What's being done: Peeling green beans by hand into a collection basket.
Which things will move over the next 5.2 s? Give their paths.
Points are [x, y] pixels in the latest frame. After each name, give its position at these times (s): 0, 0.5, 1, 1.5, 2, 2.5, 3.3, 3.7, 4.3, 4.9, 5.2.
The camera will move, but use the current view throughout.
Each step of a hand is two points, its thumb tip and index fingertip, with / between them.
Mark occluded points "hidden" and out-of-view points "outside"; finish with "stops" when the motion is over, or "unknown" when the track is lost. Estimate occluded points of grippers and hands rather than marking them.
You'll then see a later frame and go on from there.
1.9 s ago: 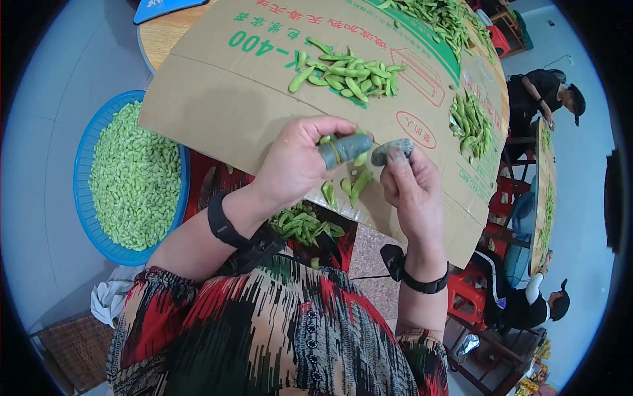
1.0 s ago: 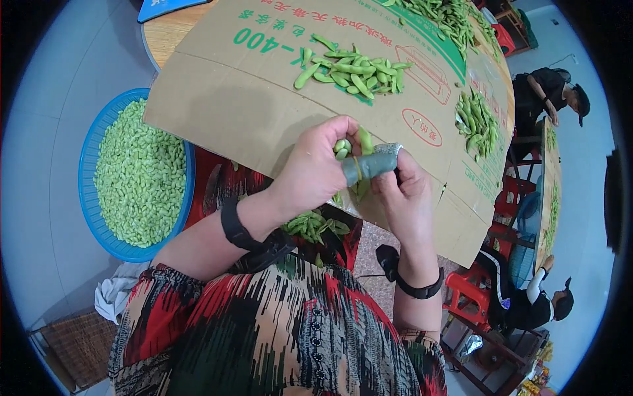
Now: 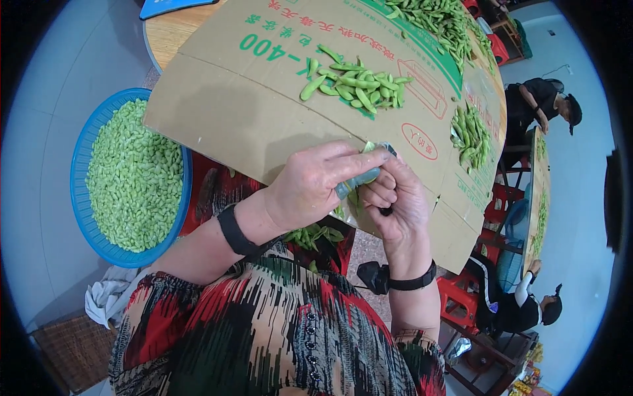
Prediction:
small black-handled blade: [385, 207] [384, 118] [416, 144] [386, 202] [378, 202] [413, 164] [395, 131] [398, 147] [386, 197] [396, 176] [377, 182]
green bean pod: [369, 150] [323, 146] hidden hidden hidden hidden hidden hidden hidden hidden hidden
green bean pod: hidden hidden [391, 124] [370, 165] [368, 171] [365, 160] [345, 168] hidden hidden hidden hidden
green bean pod: hidden hidden [370, 111] [370, 111] [370, 111] [370, 111] [370, 111] [374, 141] [373, 153] [367, 151] [363, 171]
left hand: [358, 174]/[380, 152] [322, 124]/[327, 121] [365, 167]/[381, 144] [369, 154]/[377, 144] [366, 167]/[374, 156] [366, 168]/[381, 140] [331, 125]/[336, 116] [359, 143]/[367, 130] [360, 159]/[367, 147] [358, 163]/[362, 152] [353, 176]/[359, 168]
right hand: [386, 152]/[385, 156] [371, 121]/[383, 114] [399, 142]/[396, 140] [393, 176]/[375, 178] [377, 175]/[368, 184] [390, 160]/[382, 157] [372, 136]/[388, 141] [380, 143]/[383, 153] [383, 169]/[378, 181] [382, 167]/[387, 165] [376, 184]/[383, 178]

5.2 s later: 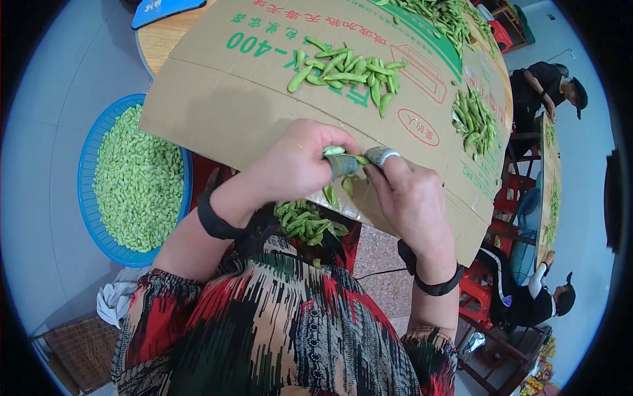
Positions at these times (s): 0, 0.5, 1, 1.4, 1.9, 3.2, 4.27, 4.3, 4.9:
small black-handled blade: [376, 171] [406, 158] [380, 187] [396, 148] [409, 111] [384, 197] [373, 86] [375, 86] [386, 183]
green bean pod: [360, 159] [377, 131] [366, 137] [368, 137] [356, 131] hidden hidden hidden hidden
green bean pod: [385, 103] [385, 103] [385, 103] [385, 103] [387, 104] [365, 173] [357, 171] [358, 178] hidden
handful of shelled beans: [333, 150] [340, 138] [337, 138] [340, 143] hidden hidden hidden hidden hidden
left hand: [350, 166]/[357, 157] [362, 146]/[374, 134] [364, 147]/[371, 133] [365, 152]/[369, 139] [352, 142]/[360, 138] [355, 159]/[368, 143] [352, 157]/[370, 151] [353, 161]/[372, 156] [350, 127]/[360, 119]
right hand: [375, 173]/[383, 167] [396, 147]/[387, 158] [380, 161]/[371, 172] [376, 159]/[368, 168] [400, 109]/[405, 104] [379, 167]/[367, 178] [372, 89]/[385, 86] [373, 90]/[386, 85] [383, 155]/[365, 160]

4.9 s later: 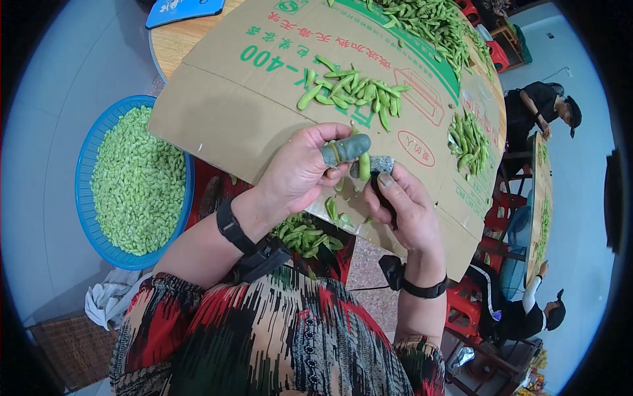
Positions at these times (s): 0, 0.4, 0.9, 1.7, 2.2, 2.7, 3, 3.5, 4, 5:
small black-handled blade: [384, 200] [387, 189] [391, 178] [398, 214] [410, 159] [403, 168] [370, 109] [376, 192] [388, 118] [380, 204]
green bean pod: [364, 160] [363, 169] [365, 145] [373, 200] [375, 164] [362, 190] hidden hidden hidden hidden
green bean pod: hidden hidden hidden hidden hidden hidden [343, 116] [328, 217] hidden hidden
green bean pod: hidden hidden hidden hidden hidden hidden hidden hidden [361, 112] [364, 175]
handful of shelled beans: hidden [333, 155] [345, 145] [349, 155] [351, 161] [307, 149] hidden hidden hidden hidden
left hand: [353, 146]/[363, 139] [363, 161]/[364, 152] [371, 159]/[372, 148] [378, 184]/[394, 164] [367, 173]/[365, 160] [325, 161]/[332, 148] [125, 149]/[129, 137] [97, 181]/[98, 155] [315, 137]/[328, 118] [366, 167]/[371, 163]
right hand: [382, 174]/[365, 178] [375, 178]/[366, 192] [380, 167]/[373, 175] [397, 165]/[390, 165] [396, 151]/[394, 157] [374, 175]/[372, 183] [359, 115]/[371, 113] [366, 191]/[367, 182] [377, 122]/[383, 124] [377, 176]/[363, 184]

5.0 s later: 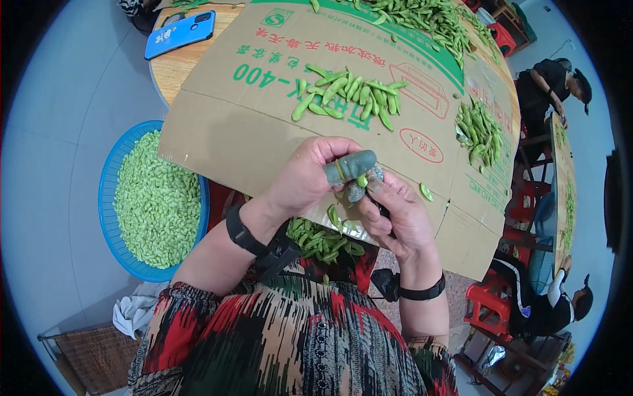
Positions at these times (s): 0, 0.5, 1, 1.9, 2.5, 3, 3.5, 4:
small black-handled blade: [381, 208] [401, 178] [351, 114] [372, 191] [350, 140] [334, 107] [368, 193] [366, 196]
green bean pod: [362, 179] [359, 169] [333, 180] hidden hidden hidden hidden hidden
green bean pod: hidden hidden [338, 92] [357, 164] [340, 179] hidden hidden hidden
green bean pod: hidden hidden hidden hidden hidden hidden [341, 185] [351, 157]
handful of shelled beans: hidden hidden hidden hidden [315, 156] [302, 176] hidden hidden
left hand: [363, 171]/[368, 166] [348, 174]/[362, 168] [319, 181]/[334, 175] [340, 167]/[351, 147] [341, 166]/[345, 152] [333, 188]/[344, 169] [339, 169]/[343, 154] [339, 165]/[345, 151]
right hand: [375, 179]/[362, 189] [380, 175]/[375, 189] [352, 119]/[364, 116] [370, 166]/[363, 180] [360, 157]/[352, 170] [332, 113]/[347, 110] [362, 164]/[354, 175] [365, 169]/[352, 178]

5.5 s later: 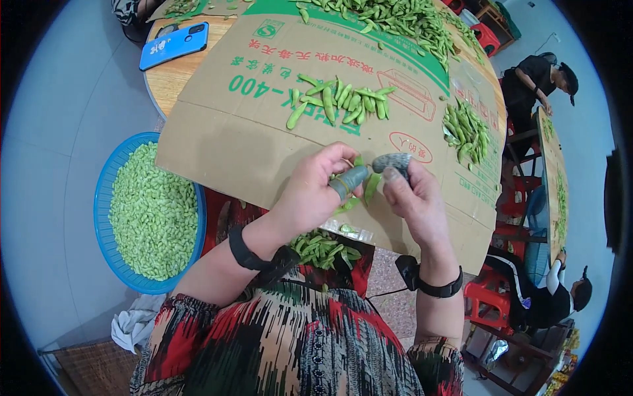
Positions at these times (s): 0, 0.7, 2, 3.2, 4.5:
small black-handled blade: [402, 172] [371, 209] [367, 168] [338, 186] [354, 154]
green bean pod: [358, 163] [347, 168] [334, 176] hidden hidden
green bean pod: [296, 116] [296, 116] [296, 116] [319, 166] [323, 162]
handful of shelled beans: hidden [318, 162] [311, 173] hidden [311, 162]
left hand: [360, 180]/[366, 165] [345, 166]/[342, 158] [329, 185]/[328, 168] [309, 152]/[319, 144] [320, 165]/[322, 152]
right hand: [385, 172]/[378, 179] [370, 184]/[362, 201] [345, 170]/[352, 172] [334, 167]/[329, 177] [333, 154]/[344, 162]

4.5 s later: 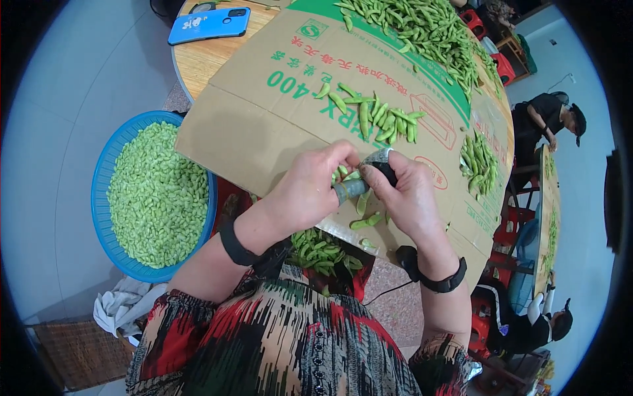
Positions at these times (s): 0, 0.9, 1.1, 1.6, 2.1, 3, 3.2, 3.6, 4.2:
small black-handled blade: [383, 172] [394, 135] [392, 182] hidden hidden [394, 217] [396, 222] [394, 227] [433, 151]
green bean pod: hidden [363, 120] [367, 194] [368, 193] [364, 203] hidden hidden hidden hidden
green bean pod: hidden hidden hidden hidden hidden [382, 185] [379, 185] [378, 199] [377, 187]
handful of shelled beans: [340, 173] [324, 158] [334, 167] [343, 177] [346, 173] [352, 174] [348, 172] hidden hidden
left hand: [349, 177]/[352, 165] [349, 165]/[354, 143] [359, 170]/[364, 158] [362, 184]/[368, 173] [368, 188]/[372, 173] [374, 180]/[381, 169] [374, 178]/[376, 170] [374, 188]/[383, 181] [369, 191]/[383, 185]
right hand: [365, 169]/[371, 178] [374, 136]/[373, 136] [376, 178]/[373, 187] [380, 192]/[373, 205] [382, 185]/[380, 202] [395, 193]/[386, 204] [396, 196]/[388, 208] [393, 201]/[386, 213] [420, 150]/[423, 151]

